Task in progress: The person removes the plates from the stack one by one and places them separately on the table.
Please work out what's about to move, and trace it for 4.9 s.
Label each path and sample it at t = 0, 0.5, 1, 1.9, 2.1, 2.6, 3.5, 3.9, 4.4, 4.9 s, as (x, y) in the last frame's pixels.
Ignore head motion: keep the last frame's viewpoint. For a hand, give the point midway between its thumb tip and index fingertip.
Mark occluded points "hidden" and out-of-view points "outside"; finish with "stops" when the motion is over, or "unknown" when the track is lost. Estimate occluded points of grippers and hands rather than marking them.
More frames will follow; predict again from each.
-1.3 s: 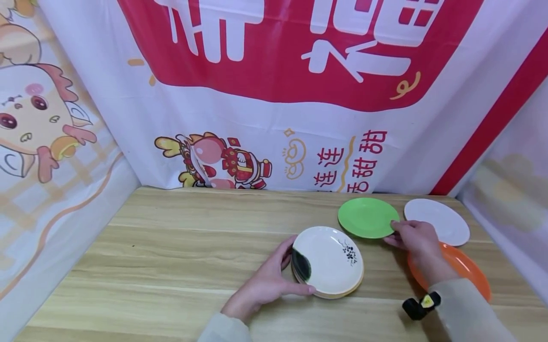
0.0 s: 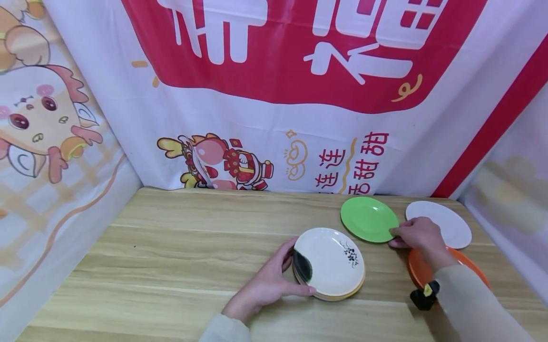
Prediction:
right hand: (392, 230) (395, 230) (398, 230) (403, 230) (403, 230) (404, 229) (402, 226) (376, 216) (351, 234) (346, 248)

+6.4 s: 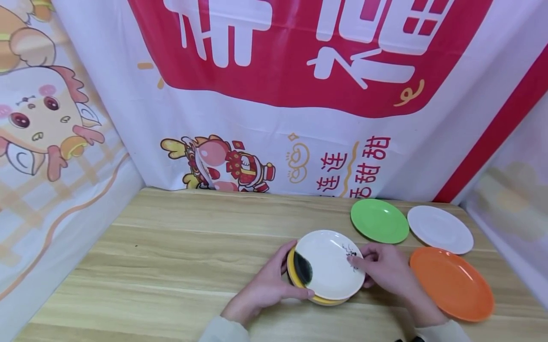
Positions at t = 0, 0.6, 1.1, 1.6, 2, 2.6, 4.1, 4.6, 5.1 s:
cream plate with dark floral pattern: (330, 265) (329, 265) (330, 265) (333, 264) (344, 263) (364, 264) (393, 271) (388, 271) (385, 270)
right hand: (347, 259) (345, 258) (346, 256) (351, 253) (361, 248) (378, 246) (407, 253) (402, 253) (399, 250)

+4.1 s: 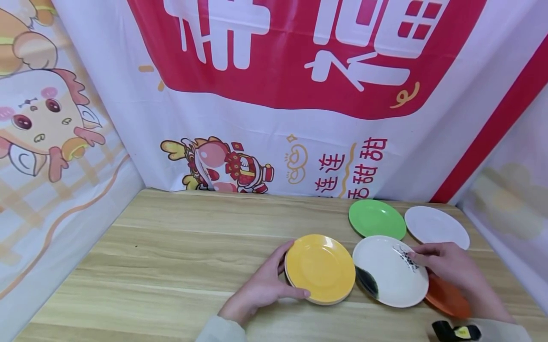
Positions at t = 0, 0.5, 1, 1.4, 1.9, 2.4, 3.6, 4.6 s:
cream plate with dark floral pattern: (390, 271) (385, 271) (383, 270) stops
right hand: (404, 253) (399, 253) (396, 250) (390, 250) (387, 250) (389, 251) (390, 250) (349, 242)

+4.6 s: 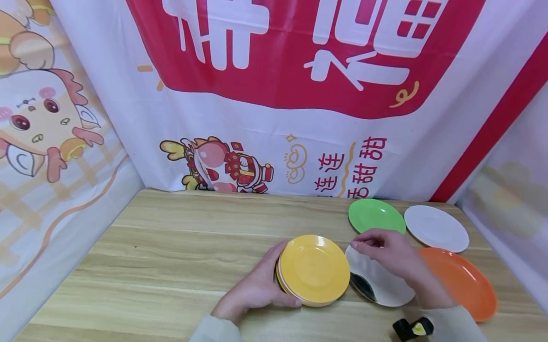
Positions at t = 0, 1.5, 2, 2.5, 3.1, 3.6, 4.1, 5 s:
right hand: (348, 242) (335, 256) (335, 257) (335, 257) (335, 257) (335, 256) (334, 257) (337, 252)

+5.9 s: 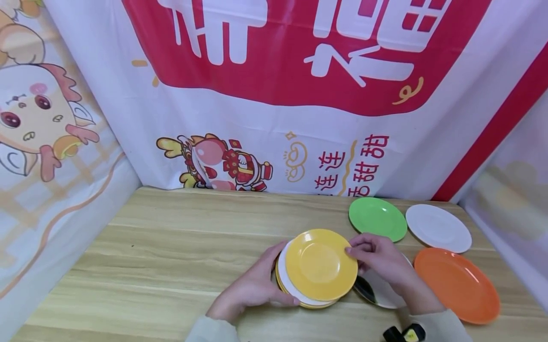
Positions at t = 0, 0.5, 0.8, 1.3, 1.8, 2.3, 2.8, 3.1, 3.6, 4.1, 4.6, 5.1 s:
yellow plate: (321, 264) (326, 256) (329, 244) (330, 224) (329, 217) (325, 217) stops
right hand: (341, 248) (347, 241) (351, 233) (352, 223) (350, 219) (345, 220) (342, 223) (342, 226) (341, 227) (342, 228) stops

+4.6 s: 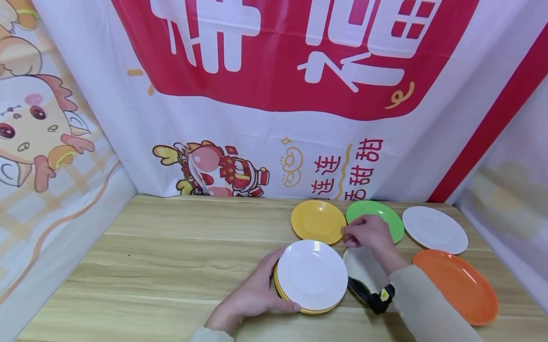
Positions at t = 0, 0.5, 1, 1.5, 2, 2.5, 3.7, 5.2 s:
small white plate: (313, 275) (313, 275) (313, 275) (313, 275) (313, 275) (313, 275) (295, 272) (266, 241)
right hand: (341, 229) (342, 233) (338, 241) (330, 258) (326, 272) (324, 276) stops

